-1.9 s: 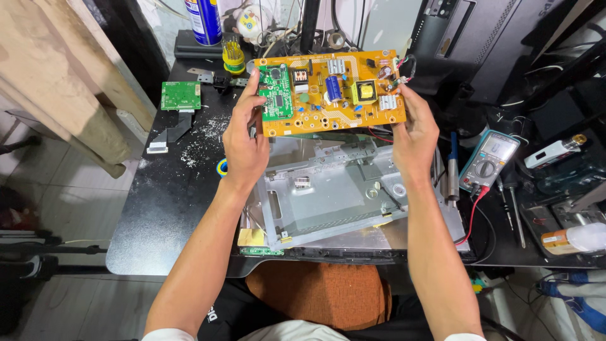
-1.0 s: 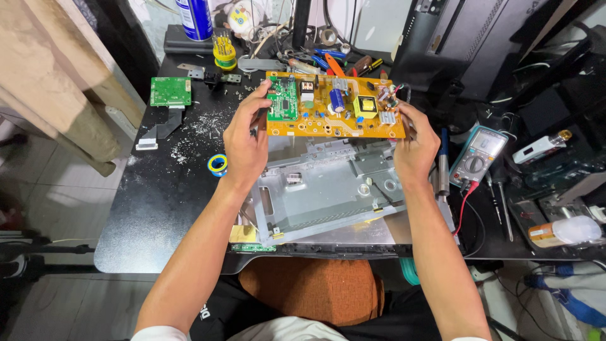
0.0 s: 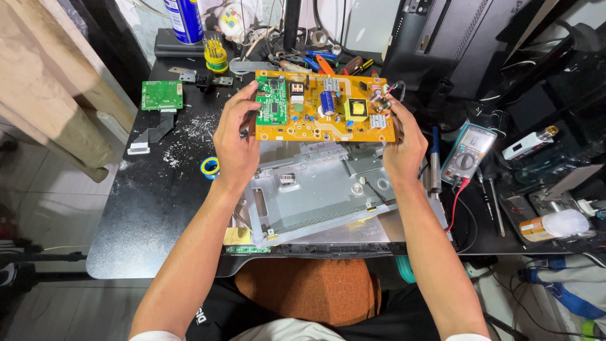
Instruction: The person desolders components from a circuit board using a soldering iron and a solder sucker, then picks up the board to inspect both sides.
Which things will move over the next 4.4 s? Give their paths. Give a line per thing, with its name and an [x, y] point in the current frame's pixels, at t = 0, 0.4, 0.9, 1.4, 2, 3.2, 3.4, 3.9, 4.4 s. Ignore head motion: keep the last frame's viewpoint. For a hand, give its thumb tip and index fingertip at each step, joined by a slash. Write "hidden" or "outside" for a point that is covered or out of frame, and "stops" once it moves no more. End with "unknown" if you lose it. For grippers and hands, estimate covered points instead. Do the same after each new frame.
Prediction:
large green and orange circuit board: [325, 107] [330, 112] [323, 111] [324, 121] [326, 161] [323, 177] stops
blue-handled soldering iron: hidden hidden hidden hidden hidden hidden [457, 69] [457, 69] [274, 97]
left hand: [259, 116]/[257, 103] [258, 112]/[255, 103] [259, 109]/[252, 101] [261, 112]/[258, 110] [275, 149]/[263, 162] [216, 141]/[216, 143] [214, 142]/[211, 141] [250, 176]/[251, 172] [221, 174]/[221, 167]
right hand: [387, 120]/[392, 102] [396, 122]/[396, 111] [383, 123]/[386, 124] [386, 127]/[389, 127] [376, 137]/[388, 150] [398, 91]/[397, 84] [380, 88]/[383, 82] [284, 96]/[304, 89] [263, 93]/[267, 89]

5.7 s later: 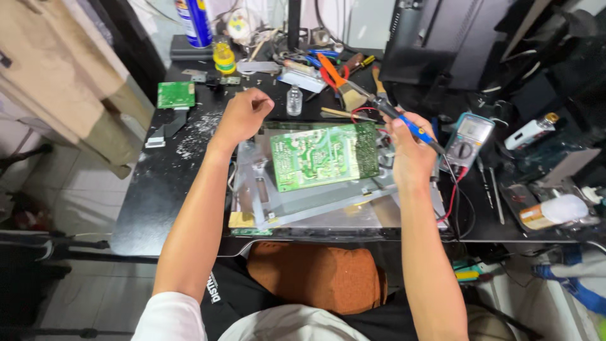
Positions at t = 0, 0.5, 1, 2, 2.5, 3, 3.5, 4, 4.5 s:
blue-handled soldering iron: [393, 114] [400, 115] [384, 119] [415, 115] [403, 122] [406, 127] [391, 131] [383, 137] [380, 138]
blue and yellow solder wire spool: hidden [234, 158] [253, 130] [323, 143] [280, 136] [288, 139] [287, 147] stops
left hand: [270, 103]/[268, 103] [241, 175]/[233, 151] [256, 141]/[259, 122] [335, 143]/[337, 135] [293, 131]/[301, 128] [303, 137]/[303, 131] [302, 148]/[305, 144] stops
right hand: [398, 122]/[406, 115] [408, 123]/[408, 111] [380, 129]/[377, 116] [380, 133]/[394, 138] [426, 131]/[417, 109] [413, 128]/[402, 119] [396, 128]/[412, 118] [389, 131]/[413, 121] [387, 131]/[412, 120]

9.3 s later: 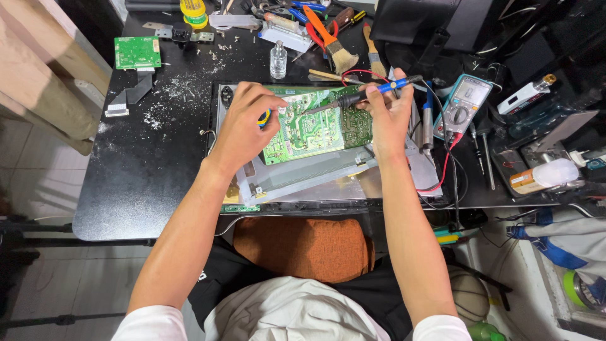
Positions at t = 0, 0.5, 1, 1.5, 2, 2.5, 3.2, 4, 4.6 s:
blue-handled soldering iron: [365, 94] [370, 89] [374, 88] [378, 86] [398, 87] [565, 103] [597, 122] [501, 87] [442, 86]
blue and yellow solder wire spool: [264, 117] [230, 87] [238, 93] [242, 104] [230, 93] [292, 105] stops
blue and silver solder sucker: [427, 117] [427, 117] [427, 117] [427, 117] [427, 117] [427, 117] [430, 102] [333, 0] [297, 16]
left hand: [276, 115]/[283, 106] [236, 99]/[235, 66] [243, 105]/[241, 80] [244, 114]/[248, 98] [246, 90]/[249, 87] [450, 135]/[448, 128] [452, 133]/[451, 118] [356, 1]/outside [298, 9]/[320, 5]
right hand: [371, 89]/[396, 68] [379, 82]/[401, 67] [383, 83]/[405, 68] [386, 82]/[409, 68] [409, 83]/[436, 74] [595, 119]/[594, 118] outside [532, 87]/[549, 87] [458, 77]/[498, 65]

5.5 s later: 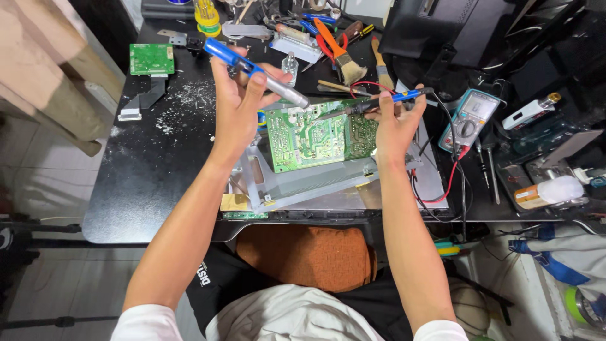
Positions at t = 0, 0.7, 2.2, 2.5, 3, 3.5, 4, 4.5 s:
blue-handled soldering iron: [376, 102] [374, 105] [384, 100] [381, 101] [375, 116] [381, 104] [358, 87] [359, 94]
blue and silver solder sucker: [258, 73] [259, 88] [222, 95] [255, 101] [251, 100] [244, 79] [249, 42] [274, 60]
left hand: [259, 72]/[244, 53] [262, 87]/[249, 71] [228, 75]/[229, 82] [269, 115]/[261, 119] [263, 117]/[258, 117] [259, 85]/[253, 96] [236, 25]/[253, 3] [269, 53]/[271, 40]
right hand: [387, 95]/[420, 84] [386, 97]/[419, 88] [397, 95]/[423, 88] [394, 93]/[406, 87] [388, 101]/[395, 104] [390, 98]/[397, 92] [364, 76]/[377, 70] [364, 82]/[376, 72]

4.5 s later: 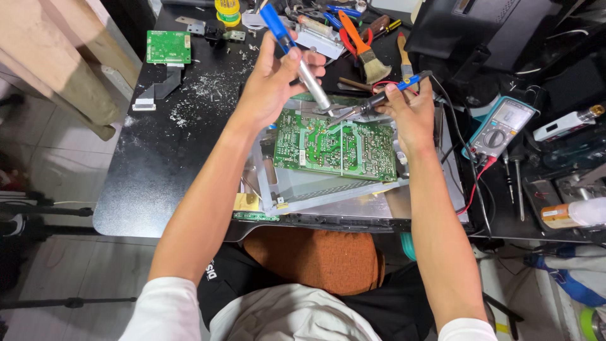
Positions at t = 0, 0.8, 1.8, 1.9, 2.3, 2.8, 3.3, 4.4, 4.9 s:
blue-handled soldering iron: [383, 97] [381, 100] [381, 101] [384, 100] [403, 90] [392, 82] [386, 80] [385, 84] [387, 85]
blue and silver solder sucker: [296, 58] [281, 75] [297, 83] [307, 86] [273, 63] [204, 66] [184, 52] [184, 57] [175, 55]
left hand: [293, 51]/[295, 37] [278, 66]/[276, 52] [308, 87]/[298, 68] [319, 88]/[309, 75] [277, 61]/[273, 37] [159, 39]/[204, 59] [178, 43]/[195, 51] [179, 51]/[183, 44] [160, 38]/[180, 46]
right hand: [390, 84]/[404, 75] [388, 89]/[405, 80] [388, 89]/[409, 78] [390, 88]/[419, 75] [417, 82]/[450, 78] [401, 73]/[444, 56] [396, 73]/[435, 58] [396, 77]/[431, 62] [398, 77]/[431, 62]

